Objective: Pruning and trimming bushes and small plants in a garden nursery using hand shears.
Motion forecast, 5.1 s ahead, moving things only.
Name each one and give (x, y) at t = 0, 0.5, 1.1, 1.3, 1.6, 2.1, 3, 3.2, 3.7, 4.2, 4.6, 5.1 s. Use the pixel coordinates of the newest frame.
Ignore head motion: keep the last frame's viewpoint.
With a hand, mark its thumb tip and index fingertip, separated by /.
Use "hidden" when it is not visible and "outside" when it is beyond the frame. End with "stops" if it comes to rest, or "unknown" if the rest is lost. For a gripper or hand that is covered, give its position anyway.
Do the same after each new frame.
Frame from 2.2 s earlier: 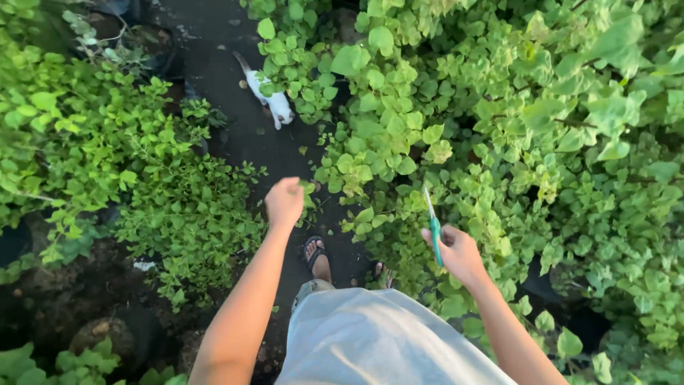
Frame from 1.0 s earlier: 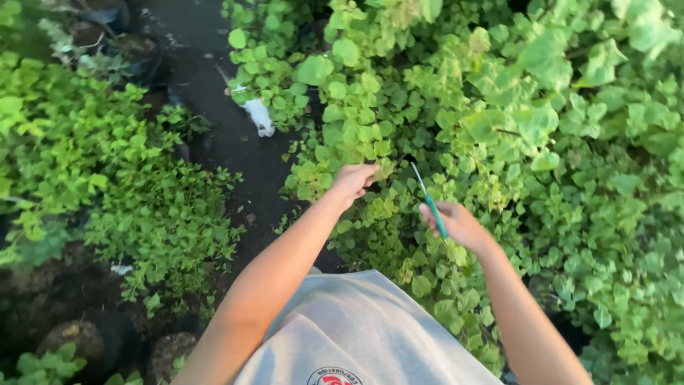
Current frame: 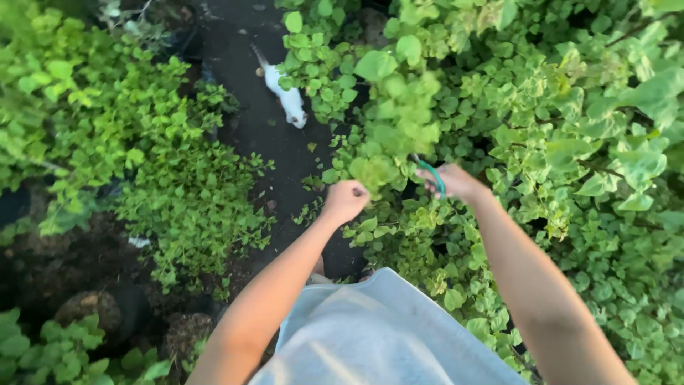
green-handled garden shears: (430, 173) (407, 232) (403, 225) (395, 209) (378, 194) (384, 197) (397, 232) (393, 217) (382, 199) (380, 198) (389, 209) (399, 271)
small leafy sprig: (373, 173) (309, 179) hidden hidden hidden hidden hidden hidden hidden hidden hidden hidden
small leafy sprig: hidden hidden (368, 187) (363, 183) (353, 173) (347, 176) hidden hidden hidden hidden hidden hidden
small yellow-green sprig: hidden hidden hidden hidden hidden hidden hidden (363, 196) (354, 192) (355, 191) (341, 191) (303, 197)
left hand: (365, 196)/(364, 196) (308, 186)/(306, 185) (361, 182)/(352, 185) (354, 178)/(347, 179) (349, 176)/(343, 177) (338, 176)/(332, 177) (359, 197)/(351, 209) (361, 202)/(352, 207) (348, 200)/(343, 201) (351, 201)/(347, 202) (332, 204)/(328, 206) (302, 209)/(300, 206)
right hand: (415, 178)/(428, 193) (407, 230)/(399, 251) (401, 218)/(394, 240) (388, 200)/(387, 224) (369, 183)/(372, 210) (377, 194)/(380, 214) (391, 223)/(392, 246) (383, 210)/(390, 234) (369, 188)/(379, 210) (370, 186)/(378, 208) (379, 204)/(383, 222) (393, 268)/(390, 286)

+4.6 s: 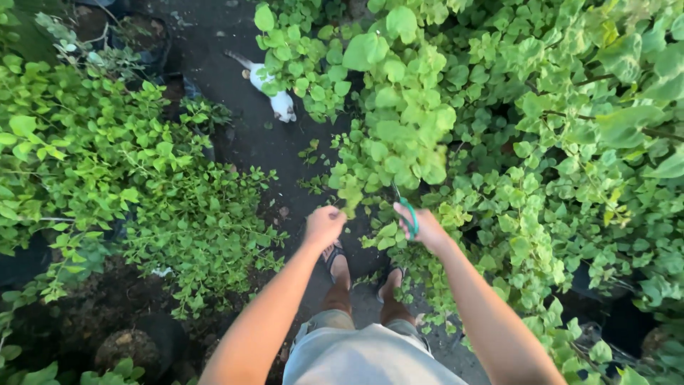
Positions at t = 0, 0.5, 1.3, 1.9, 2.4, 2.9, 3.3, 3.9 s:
green-handled garden shears: (407, 212) (429, 282) (445, 306) (428, 258) (425, 259) (439, 266) (441, 266) (430, 271)
small yellow-green sprig: (351, 199) (311, 211) hidden hidden hidden hidden hidden hidden
broad-leaved sprig: hidden (394, 238) (394, 238) (394, 238) (397, 253) (408, 262) (412, 262) (384, 270)
left hand: (343, 215)/(339, 217) (312, 224)/(309, 221) (384, 253)/(368, 242) (372, 253)/(365, 233) (377, 258)/(370, 252) (385, 268)/(378, 263) (392, 265)/(387, 262) (372, 260)/(374, 261)
right hand: (395, 209)/(402, 227) (422, 280)/(422, 300) (439, 303)/(438, 321) (418, 247)/(423, 268) (416, 252)/(425, 271) (428, 267)/(435, 278) (430, 261)/(439, 276) (421, 270)/(426, 287)

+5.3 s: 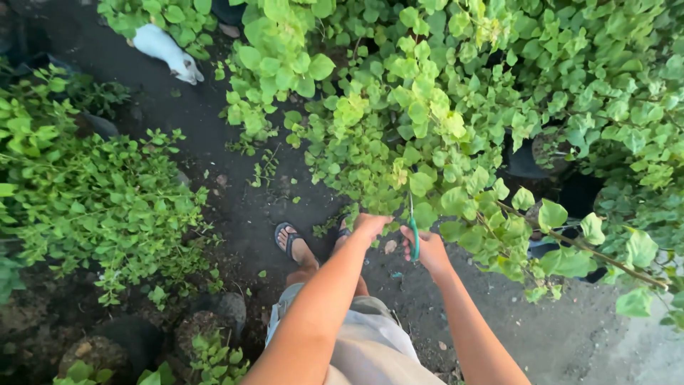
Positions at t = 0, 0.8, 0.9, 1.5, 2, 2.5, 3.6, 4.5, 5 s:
green-handled garden shears: (413, 228) (345, 199) (339, 195) (287, 173) (293, 162) (330, 232) (374, 255) (414, 244) (389, 216)
long leafy stem cutting: hidden (300, 182) (295, 179) (242, 160) (233, 149) (201, 188) hidden hidden hidden
round-leaved sprig: hidden hidden hidden hidden hidden hidden hidden (374, 221) (359, 220)
left hand: (391, 218)/(382, 226) (284, 208)/(280, 206) (279, 207)/(275, 203) (225, 192)/(225, 186) (219, 190)/(217, 184) (210, 219)/(209, 221) (242, 214)/(246, 213) (379, 238)/(369, 232) (355, 231)/(354, 232)
right hand: (403, 229)/(403, 244) (335, 194)/(346, 214) (328, 190)/(339, 210) (276, 165)/(289, 189) (278, 165)/(291, 180) (317, 236)/(332, 257) (365, 258)/(375, 276) (407, 246)/(428, 260) (376, 213)/(398, 222)

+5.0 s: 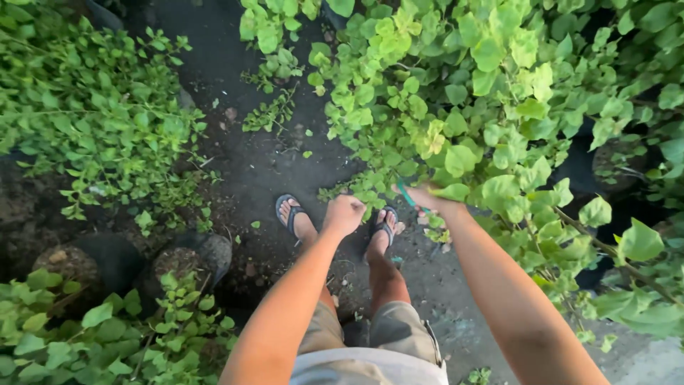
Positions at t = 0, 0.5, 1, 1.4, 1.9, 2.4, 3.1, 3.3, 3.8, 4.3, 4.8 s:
green-handled garden shears: (407, 197) (399, 187) (429, 243) (462, 239) (457, 236) (429, 224) (415, 212) (416, 209) (411, 205) (402, 192) (398, 202)
round-leaved sprig: (371, 192) (355, 176) (291, 130) hidden hidden hidden hidden hidden hidden hidden hidden
green leafy cutting: hidden hidden hidden hidden hidden (385, 192) (373, 183) (372, 181) (368, 177) (361, 172) (295, 174)
left hand: (363, 205)/(362, 206) (334, 187)/(332, 188) (306, 171)/(300, 164) (415, 227)/(413, 229) (433, 225)/(427, 230) (370, 204)/(370, 205) (353, 192)/(353, 192) (352, 193)/(353, 193) (345, 187)/(347, 189) (338, 182)/(338, 184) (277, 190)/(278, 192)
right hand: (393, 190)/(416, 206) (387, 187)/(401, 204) (419, 246)/(425, 265) (450, 232)/(451, 248) (452, 229)/(448, 248) (417, 210)/(420, 230) (402, 195)/(410, 219) (403, 194)/(411, 217) (397, 192)/(408, 214) (388, 184)/(391, 196) (388, 196)/(388, 215)

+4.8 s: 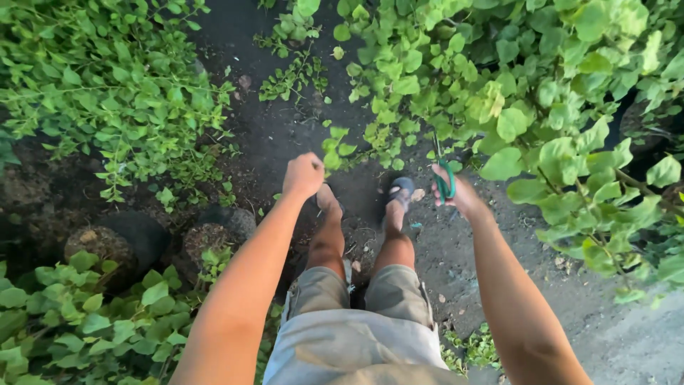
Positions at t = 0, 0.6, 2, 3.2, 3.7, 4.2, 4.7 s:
green-handled garden shears: (444, 173) (445, 169) (437, 177) (413, 158) (413, 146) (430, 172) (433, 216)
green leafy cutting: (337, 148) (341, 134) hidden hidden hidden hidden hidden
small leafy sprig: hidden hidden (383, 157) (374, 141) (378, 139) (330, 126) hidden
left hand: (320, 164)/(320, 165) (328, 152)/(327, 153) (374, 170)/(376, 167) (376, 146)/(375, 141) (379, 142)/(374, 135) (335, 140)/(335, 146) (279, 211)/(282, 207)
right hand: (434, 167)/(432, 186) (436, 163)/(438, 185) (426, 170)/(433, 188) (405, 147)/(405, 166) (402, 135)/(405, 147) (418, 167)/(421, 180) (420, 207)/(428, 226)

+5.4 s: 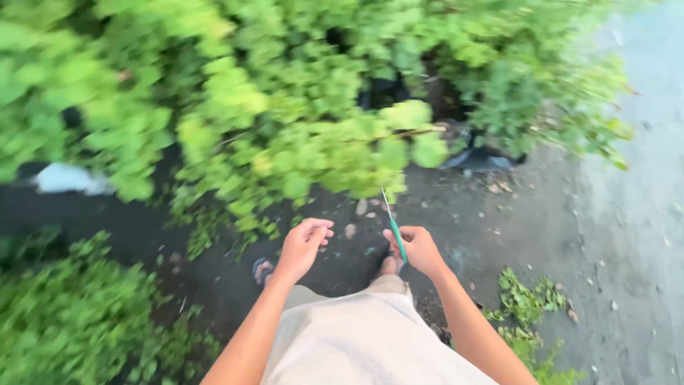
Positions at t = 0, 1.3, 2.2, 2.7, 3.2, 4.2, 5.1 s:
green-handled garden shears: (394, 228) (676, 72) outside outside outside outside outside
left hand: (322, 229)/(330, 225) (579, 58)/(581, 62) (646, 99)/(644, 97) (682, 109)/(676, 105) outside outside outside
right hand: (387, 232)/(394, 247) (662, 82)/(661, 96) outside outside outside outside outside

